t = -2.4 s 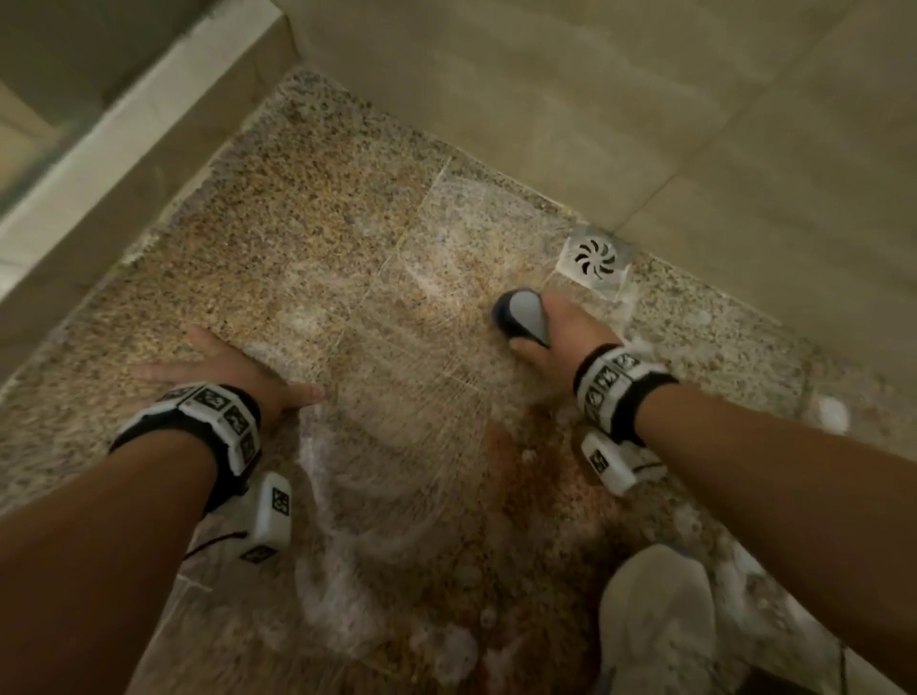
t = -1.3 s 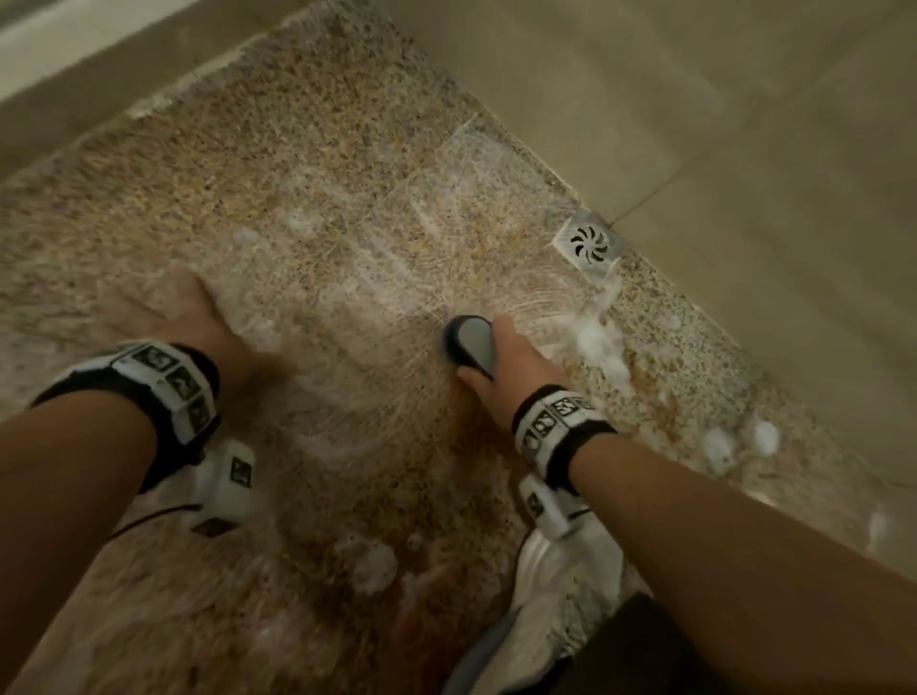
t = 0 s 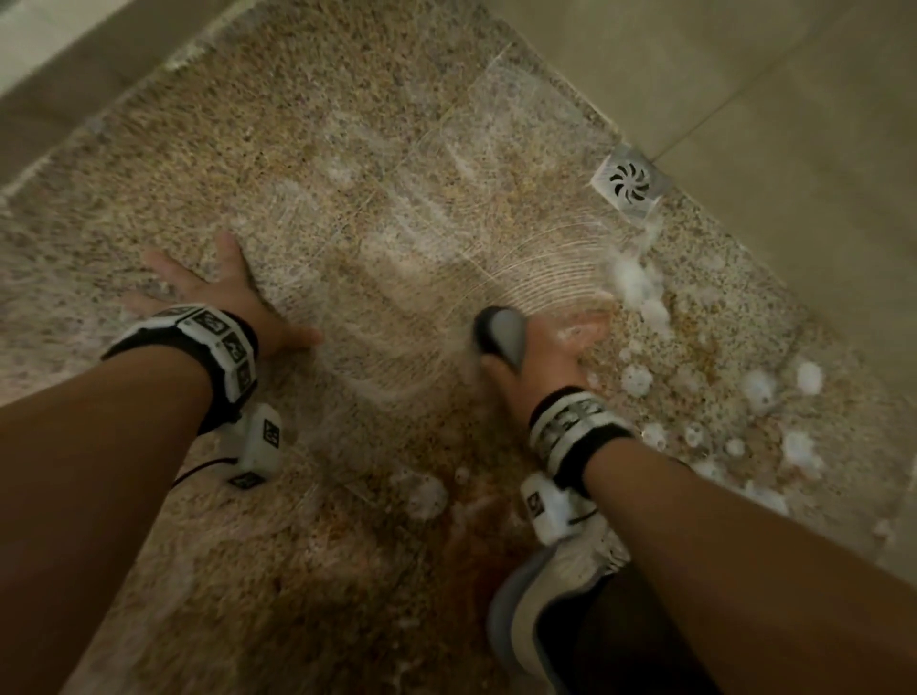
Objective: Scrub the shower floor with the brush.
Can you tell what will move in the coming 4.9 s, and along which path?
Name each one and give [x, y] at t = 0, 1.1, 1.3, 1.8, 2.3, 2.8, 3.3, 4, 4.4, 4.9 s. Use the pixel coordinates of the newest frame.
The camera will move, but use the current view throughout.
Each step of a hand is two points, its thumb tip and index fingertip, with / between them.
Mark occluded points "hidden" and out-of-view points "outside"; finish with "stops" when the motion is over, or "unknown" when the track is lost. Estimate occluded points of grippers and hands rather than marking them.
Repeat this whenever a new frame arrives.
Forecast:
black and gray scrub brush: [504, 338] [430, 400] [549, 343] [517, 380] [500, 397] [558, 307] [594, 304] [498, 361] [464, 417] [414, 484]
left hand: [325, 335]/[227, 234] [329, 336]/[225, 229] [330, 336]/[224, 227] [327, 336]/[227, 233] [333, 329]/[225, 229] [326, 332]/[224, 236] [327, 340]/[225, 246] [312, 347]/[201, 275] [284, 362]/[185, 305] [246, 430]/[119, 398]
right hand: [488, 355]/[522, 326] [426, 421]/[447, 372] [533, 360]/[567, 323] [504, 400]/[531, 358] [494, 420]/[514, 369] [540, 327]/[577, 301] [575, 319]/[621, 297] [481, 382]/[514, 350] [455, 445]/[474, 395] [414, 515]/[412, 455]

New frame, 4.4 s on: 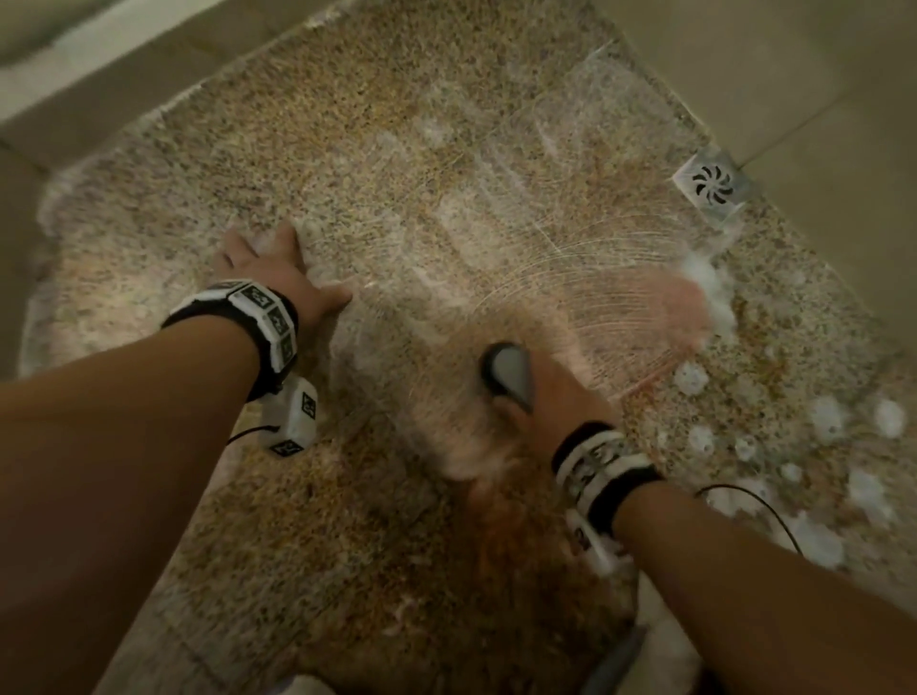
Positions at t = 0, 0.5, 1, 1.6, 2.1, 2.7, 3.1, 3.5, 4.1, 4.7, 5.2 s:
black and gray scrub brush: [510, 374] [451, 426] [426, 343] [358, 441] [359, 430] [419, 458] [360, 559] [312, 457] [281, 460] [229, 562] [203, 537]
left hand: [356, 289]/[283, 223] [312, 340]/[214, 291] [307, 410]/[196, 387] [303, 556]/[176, 575] [322, 567]/[191, 565] [327, 566]/[190, 564] [322, 563]/[185, 564] [321, 568]/[186, 564] outside outside [331, 685]/outside
right hand: [497, 397]/[523, 357] [446, 454]/[454, 400] [419, 368]/[446, 314] [368, 468]/[366, 419] [368, 458]/[364, 406] [425, 486]/[428, 436] [378, 582]/[356, 528] [325, 486]/[325, 435] [294, 492]/[288, 439] [254, 588]/[241, 542] [222, 566]/[216, 509]

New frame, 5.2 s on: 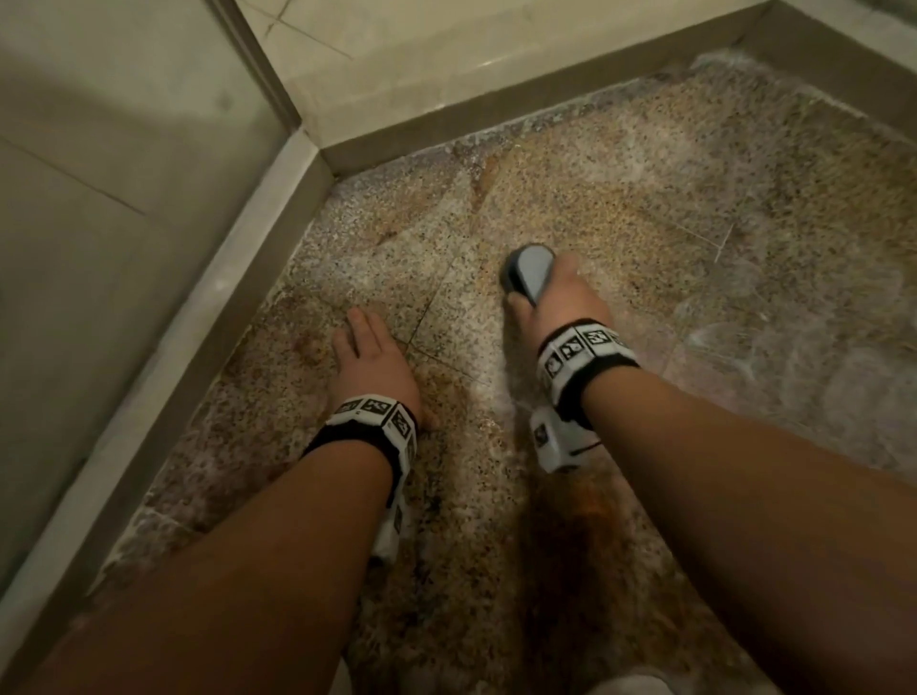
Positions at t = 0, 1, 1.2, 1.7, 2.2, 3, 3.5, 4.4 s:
black and gray scrub brush: [532, 274] [480, 301] [455, 229] [456, 204] [430, 232] [418, 165] [515, 157] [506, 136]
left hand: [439, 419]/[364, 311] [412, 419]/[286, 349] stops
right hand: [515, 297]/[551, 274] [477, 323]/[498, 288] [442, 260]/[471, 224] [448, 229]/[476, 186] [426, 258]/[448, 221] [410, 196]/[438, 162] [503, 185]/[539, 147] [509, 172]/[530, 122]

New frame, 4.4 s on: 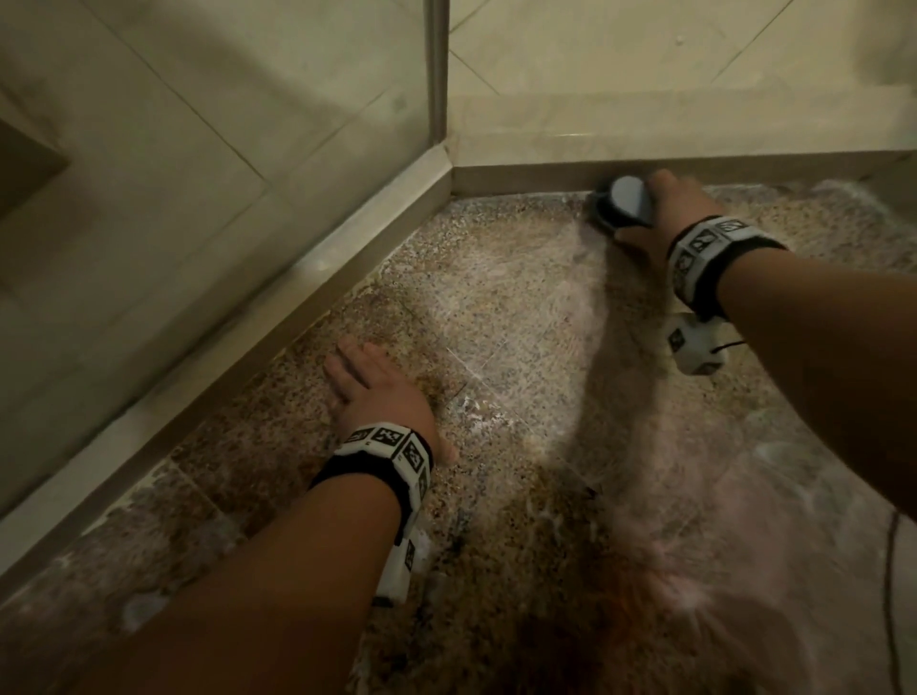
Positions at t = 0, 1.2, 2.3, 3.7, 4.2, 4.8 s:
black and gray scrub brush: [626, 203] [668, 200] [544, 201] [566, 241] [569, 288] [626, 281]
right hand: [620, 237]/[652, 197] [637, 189]/[705, 184] [515, 184]/[559, 181] [536, 254]/[582, 234] [548, 298]/[591, 278] [601, 293]/[651, 276]

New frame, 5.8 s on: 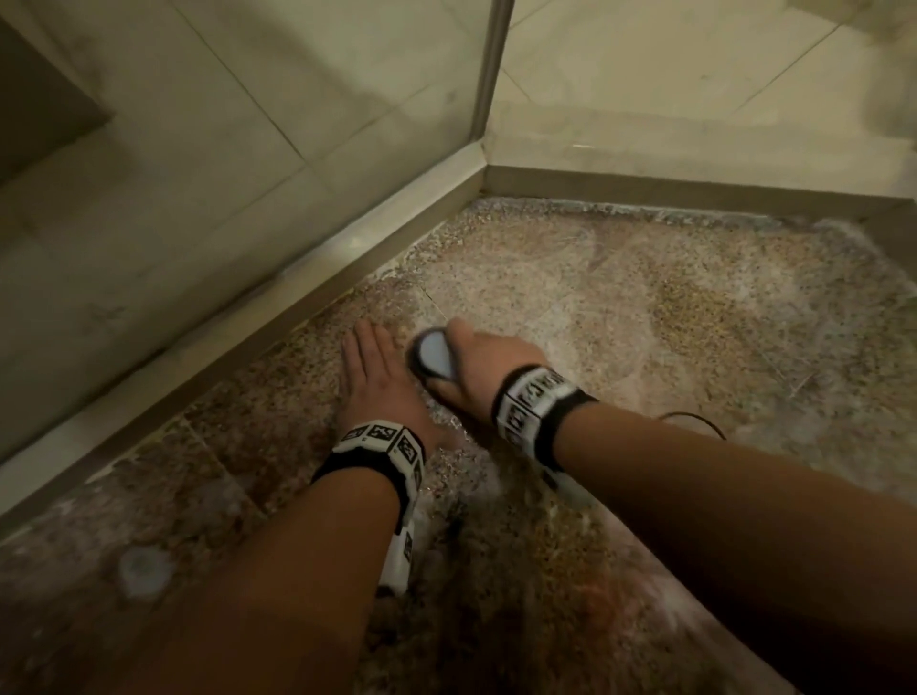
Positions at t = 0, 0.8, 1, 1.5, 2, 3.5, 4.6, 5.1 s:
black and gray scrub brush: [436, 358] [554, 429] [543, 392] [647, 420] [715, 438] outside outside outside
left hand: [465, 437]/[374, 325] [470, 434]/[374, 324] [467, 434]/[374, 327] [468, 434]/[373, 327] [555, 389]/[478, 328] outside outside outside
right hand: [430, 378]/[452, 343] [534, 449]/[571, 432] [516, 408]/[557, 394] [617, 425]/[664, 419] [702, 444]/[732, 432] [864, 692]/outside outside outside

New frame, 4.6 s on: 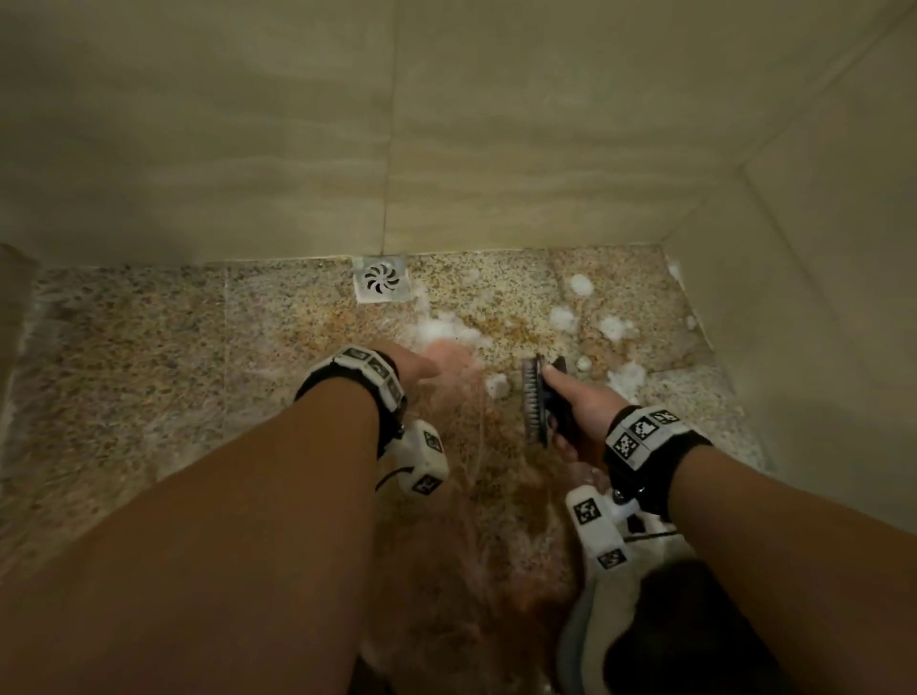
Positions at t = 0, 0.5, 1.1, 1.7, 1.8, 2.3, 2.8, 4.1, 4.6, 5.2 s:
black and gray scrub brush: [545, 400] [451, 360] [480, 310] [470, 275] [440, 264] [493, 259] [488, 261] [511, 263] [511, 293] [549, 325]
left hand: [435, 356]/[399, 358] [364, 390]/[255, 400] [375, 372]/[260, 396] [374, 368]/[255, 394] stops
right hand: [537, 367]/[546, 419] [434, 365]/[465, 349] [464, 317]/[497, 300] [453, 280]/[487, 268] [425, 277]/[461, 258] [474, 270]/[484, 267] [468, 272]/[502, 260] [493, 274]/[511, 269] [500, 303]/[535, 285] [536, 335]/[565, 325]

